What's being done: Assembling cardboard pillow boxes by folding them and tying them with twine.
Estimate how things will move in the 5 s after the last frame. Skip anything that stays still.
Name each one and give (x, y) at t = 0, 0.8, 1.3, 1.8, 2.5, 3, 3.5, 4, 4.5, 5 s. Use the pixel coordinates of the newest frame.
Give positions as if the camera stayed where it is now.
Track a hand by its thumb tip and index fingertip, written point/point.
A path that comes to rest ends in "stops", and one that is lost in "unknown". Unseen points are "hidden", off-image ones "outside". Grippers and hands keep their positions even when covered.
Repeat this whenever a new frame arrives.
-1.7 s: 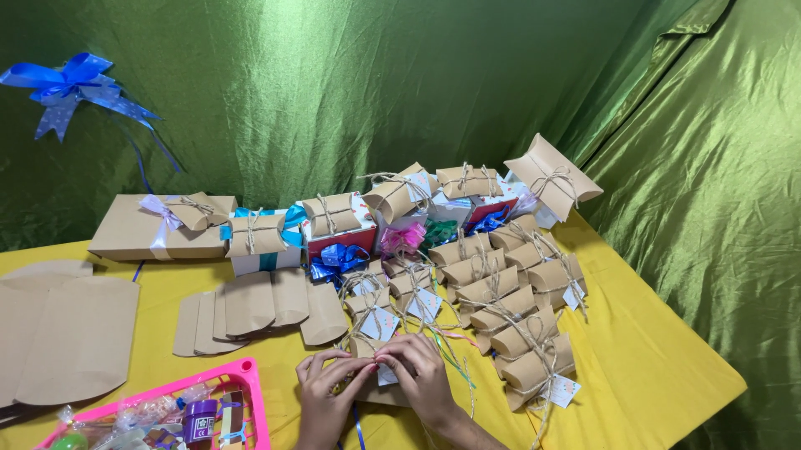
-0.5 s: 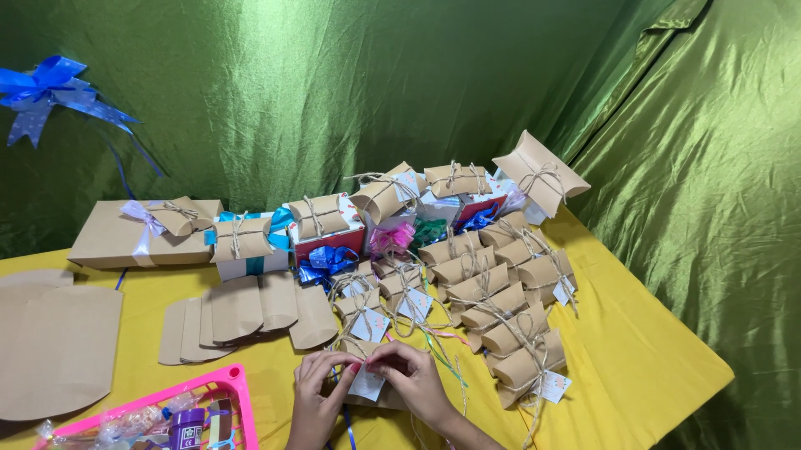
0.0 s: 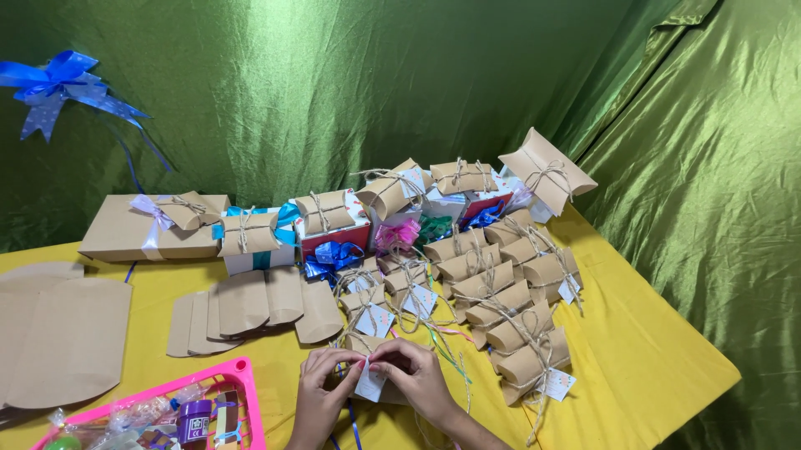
kraft pillow box tied with twine: (376, 371) (376, 371) (376, 371) (376, 371) (376, 371) (376, 371) (376, 371) (397, 374) (407, 387) (381, 360)
white gift tag: (370, 382) (361, 379) (361, 380) (355, 375) (356, 380) (375, 380) (377, 349) (374, 354) (378, 350) (356, 341)
length of jute twine: (368, 359) (372, 359) (371, 359) (368, 357) (373, 356) (409, 388) (412, 383) (399, 377) (389, 392) (373, 360)
left hand: (362, 366)/(365, 361) (355, 364)/(354, 362) (363, 361)/(362, 352) (354, 354)/(358, 353) (358, 362)/(364, 353) (379, 361)/(389, 352) (387, 353)/(395, 333) (372, 371)/(369, 374) (370, 358)/(370, 355) (363, 352)/(364, 359)
right hand: (371, 365)/(372, 359) (384, 355)/(382, 358) (383, 356)/(379, 354) (393, 350)/(396, 352) (394, 359)/(386, 355) outside unknown

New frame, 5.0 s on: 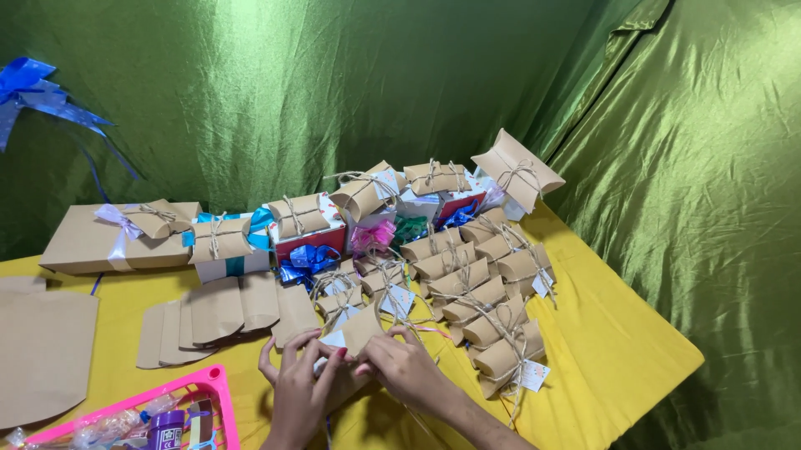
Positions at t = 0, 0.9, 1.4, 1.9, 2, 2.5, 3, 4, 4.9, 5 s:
kraft pillow box tied with twine: (349, 355) (356, 356) (356, 353) (353, 355) (353, 355) (356, 357) (356, 356) (373, 356) (375, 364) (376, 363)
white gift tag: (333, 342) (333, 350) (341, 344) (345, 350) (343, 349) (346, 355) (346, 351) (364, 361) (355, 372) (354, 371)
length of jute twine: (350, 360) (355, 365) (358, 352) (353, 364) (353, 364) (360, 366) (358, 365) (378, 352) stops
left hand: (340, 353)/(342, 360) (342, 364)/(349, 363) (342, 371)/(353, 351) (348, 368)/(342, 343) (348, 370)/(347, 356) (356, 381)/(352, 376) (350, 371)/(340, 371) (345, 388)/(340, 391) (328, 355)/(327, 357) (325, 354)/(325, 356)
right hand: (356, 368)/(364, 365) (372, 364)/(363, 363) (382, 352)/(359, 342) (361, 369)/(357, 359) (360, 370)/(352, 362) (367, 353)/(369, 352) (366, 377)/(364, 368) (406, 321)/(406, 320) (396, 322)/(395, 324) (395, 322)/(395, 323)

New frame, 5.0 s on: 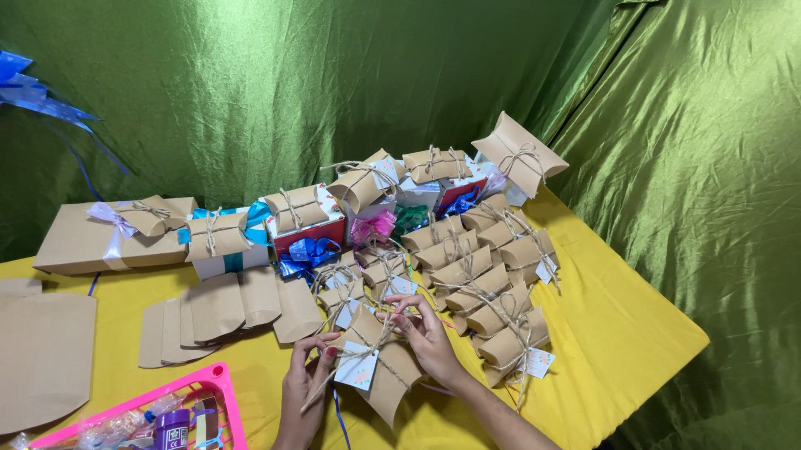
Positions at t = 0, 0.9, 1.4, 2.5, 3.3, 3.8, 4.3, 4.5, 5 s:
kraft pillow box tied with twine: (378, 363) (362, 336) (363, 336) (480, 270) (547, 264) (551, 267) (546, 270) (544, 269) (546, 278)
white gift tag: (357, 365) (352, 358) (354, 354) (485, 302) (557, 290) (563, 290) (562, 292) (559, 289) (560, 296)
length of jute twine: (377, 347) (362, 330) (366, 328) (482, 278) (554, 265) stops
left hand: (327, 349)/(327, 351) (319, 352)/(314, 333) (327, 347)/(311, 311) (316, 347)/(305, 317) (323, 347)/(326, 330) (328, 347)/(334, 332) (332, 349)/(337, 337) (333, 348)/(340, 340) (337, 351)/(343, 344)
right hand: (397, 315)/(397, 316) (394, 315)/(387, 303) (399, 310)/(394, 314) (507, 276)/(528, 228) (569, 279)/(573, 253) (552, 242)/(564, 247) (543, 245)/(563, 265) (545, 243)/(566, 266) (546, 225)/(577, 230)

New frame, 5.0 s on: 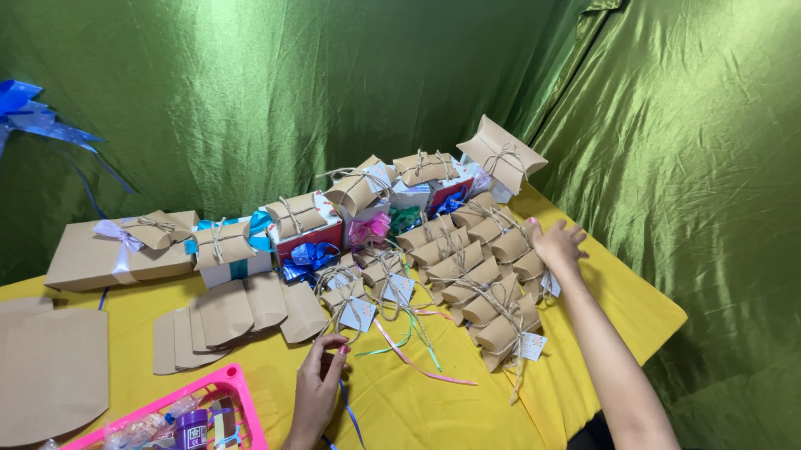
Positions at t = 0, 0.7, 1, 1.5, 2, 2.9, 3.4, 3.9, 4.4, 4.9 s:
large kraft pillow box blank: (50, 374) (50, 374) (38, 372) (51, 363) (42, 363) (74, 363) (305, 337) (332, 365) (347, 369) (315, 353)
left hand: (343, 349)/(349, 343) (338, 354)/(341, 355) (338, 356)/(347, 352) (341, 360)/(351, 357) (341, 358)/(350, 354) (341, 356)/(350, 352) (286, 371)/(318, 333) (338, 391)/(317, 358) (360, 399)/(335, 317) (359, 361)/(333, 323)
right hand: (532, 219)/(562, 222) (85, 418)/(108, 395) outside/(1, 423) (46, 422)/(48, 419) outside (88, 376)/(51, 372) (335, 381)/(322, 374) (335, 419)/(348, 329) (351, 436)/(364, 344) (372, 377)/(380, 343)

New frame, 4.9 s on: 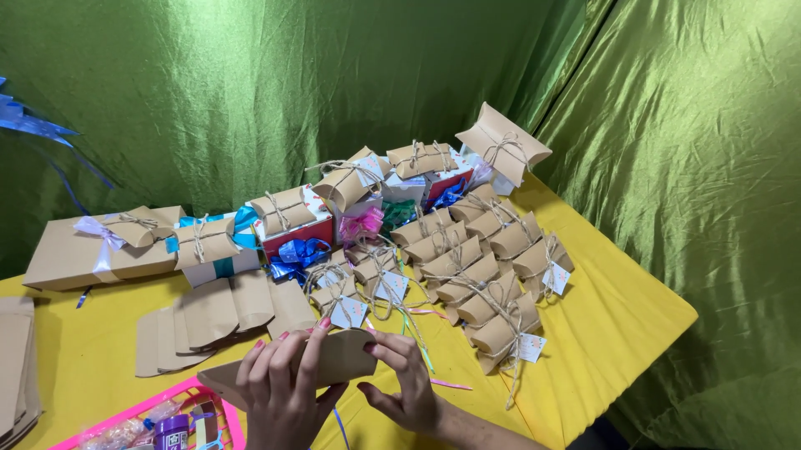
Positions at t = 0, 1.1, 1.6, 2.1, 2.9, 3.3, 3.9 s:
large kraft pillow box blank: (294, 365) (273, 347) (297, 351) (285, 344) (342, 377) (329, 380) (350, 381)
left hand: (350, 367)/(321, 326) (227, 347)/(256, 333) (293, 349)/(272, 317) (336, 367)/(303, 333) (356, 385)/(321, 350) (349, 377)/(304, 356) (352, 381)/(322, 354)
right hand: (363, 383)/(373, 348) (351, 376)/(351, 350) (356, 370)/(356, 352) (367, 389)/(363, 384) (350, 412)/(348, 395) (354, 409)/(343, 400) (349, 402)/(365, 376)

